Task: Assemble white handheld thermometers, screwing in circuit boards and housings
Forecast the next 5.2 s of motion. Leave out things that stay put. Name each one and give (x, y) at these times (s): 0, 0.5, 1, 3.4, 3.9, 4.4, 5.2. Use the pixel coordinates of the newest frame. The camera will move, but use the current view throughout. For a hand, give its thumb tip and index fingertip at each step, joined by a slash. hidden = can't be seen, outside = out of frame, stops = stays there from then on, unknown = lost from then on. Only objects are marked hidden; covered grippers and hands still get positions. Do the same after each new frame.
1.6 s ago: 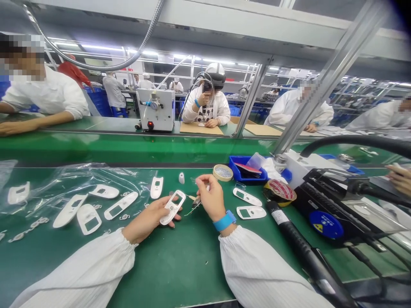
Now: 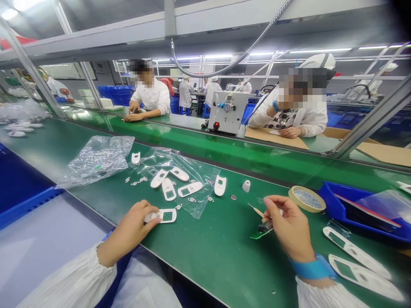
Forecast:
white thermometer front housing: (161, 216) (161, 219) (162, 220) (156, 218) (159, 220) (155, 219) (151, 218)
left hand: (161, 216)/(161, 215) (160, 217)/(159, 217) (156, 215)/(161, 219) (152, 220)/(152, 223) (151, 229)/(152, 228) (148, 222)/(157, 218) (157, 205)/(154, 187)

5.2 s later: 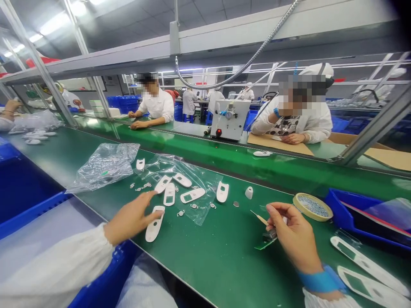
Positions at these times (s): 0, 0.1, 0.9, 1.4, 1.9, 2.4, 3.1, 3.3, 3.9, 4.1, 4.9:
white thermometer front housing: (155, 223) (157, 217) (250, 230) (332, 242) stops
white thermometer front housing: (193, 195) (193, 195) (193, 195) (192, 192) (204, 180) (244, 214) (245, 223) (246, 225) (231, 205) (228, 203) (245, 226)
green circuit board with display and probe: (268, 239) (272, 236) (335, 229) (274, 232) (270, 232) (269, 233) (269, 230) (270, 232) (249, 201) (245, 198) (268, 235)
small white plastic probe sleeve: hidden hidden hidden hidden hidden hidden (277, 216) (276, 216) (266, 221) (263, 223) hidden
clear plastic display lens: (264, 209) (270, 206) (270, 203) (271, 201) (261, 204) hidden hidden hidden hidden hidden (271, 199)
left hand: (161, 210)/(158, 192) (160, 221)/(160, 198) (303, 262)/(303, 237) (189, 194)/(182, 189) (201, 173)/(202, 176) (266, 220)/(260, 219) (274, 233)/(261, 230) (273, 232)/(264, 231) (251, 201)/(248, 201) (247, 198)/(244, 199) (270, 231)/(266, 232)
right hand: (267, 205)/(268, 206) (272, 203)/(274, 205) (353, 197)/(351, 200) (277, 198)/(278, 200) (267, 198)/(266, 202) (273, 197)/(273, 201) (281, 197)/(281, 200) (280, 197)/(280, 200) (275, 199)/(276, 203) (273, 200)/(273, 203) (277, 200)/(276, 201)

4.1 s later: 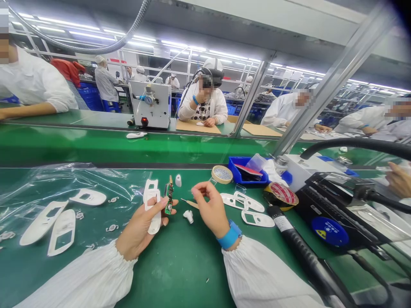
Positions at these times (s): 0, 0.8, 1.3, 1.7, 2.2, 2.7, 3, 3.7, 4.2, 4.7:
white thermometer front housing: (153, 212) (172, 231) (173, 234) (174, 231) (180, 227) (181, 232) (182, 232) (181, 232) (184, 226) (187, 219)
green circuit board with display and probe: (169, 198) (191, 231) (191, 226) (195, 221) (191, 225) (187, 226) (186, 226) (184, 227) (184, 227) (189, 214)
clear plastic display lens: hidden (190, 190) (191, 184) (191, 183) (191, 181) (185, 185) (185, 185) hidden hidden hidden
left hand: (170, 198)/(170, 198) (192, 226)/(190, 226) (180, 209)/(188, 220) (181, 212)/(187, 224) (182, 233)/(193, 222) (195, 238)/(195, 236) (196, 228)/(196, 238) (195, 231)/(197, 235) (192, 238)/(189, 209) (186, 226)/(192, 206)
right hand: (193, 189)/(194, 192) (195, 190)/(195, 190) (197, 185)/(197, 187) (201, 182)/(201, 184) (196, 186)/(196, 188) (191, 191)/(189, 191) (190, 191)/(188, 191) (189, 190)/(188, 191) (191, 188)/(191, 190) (200, 180)/(201, 183)

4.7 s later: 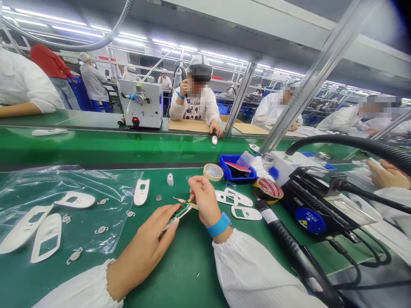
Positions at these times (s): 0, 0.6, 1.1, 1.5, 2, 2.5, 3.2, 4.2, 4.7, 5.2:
white thermometer front housing: (178, 216) (156, 202) (158, 204) (159, 208) (161, 211) stops
green circuit board with display and probe: (180, 212) (161, 195) (164, 195) (165, 198) (167, 202) stops
clear plastic display lens: hidden hidden hidden (201, 175) (167, 203) stops
left hand: (176, 224)/(182, 204) (155, 196)/(165, 194) (158, 202)/(166, 198) unknown
right hand: (190, 179)/(191, 181) (165, 212)/(170, 212) (185, 186)/(187, 190) (203, 173)/(204, 177) (168, 204)/(171, 207) (172, 202)/(172, 205) stops

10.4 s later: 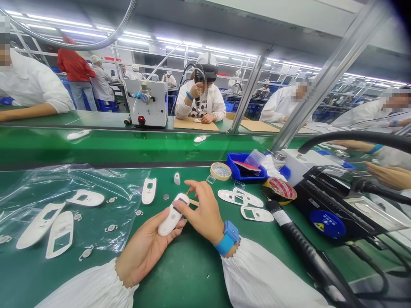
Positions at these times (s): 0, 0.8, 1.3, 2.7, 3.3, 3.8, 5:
white thermometer front housing: (173, 215) (169, 212) (167, 227) (160, 216) (160, 217) (158, 218) (161, 222)
green circuit board with display and probe: (179, 205) (171, 208) (169, 221) (161, 213) (160, 213) (158, 214) (161, 218)
black electric screwdriver: (301, 245) (301, 245) (301, 245) (311, 257) (337, 180) (242, 149) (249, 193)
left hand: (171, 208)/(181, 206) (176, 217)/(173, 192) (173, 207)/(183, 216) (167, 206)/(171, 200) (169, 203)/(171, 195) (166, 204)/(168, 199) (175, 212)/(173, 204)
right hand: (179, 199)/(186, 183) (180, 202)/(177, 190) (180, 212)/(172, 197) (322, 249)/(288, 245) (342, 164)/(328, 153) (237, 140)/(243, 140) (270, 180)/(250, 174)

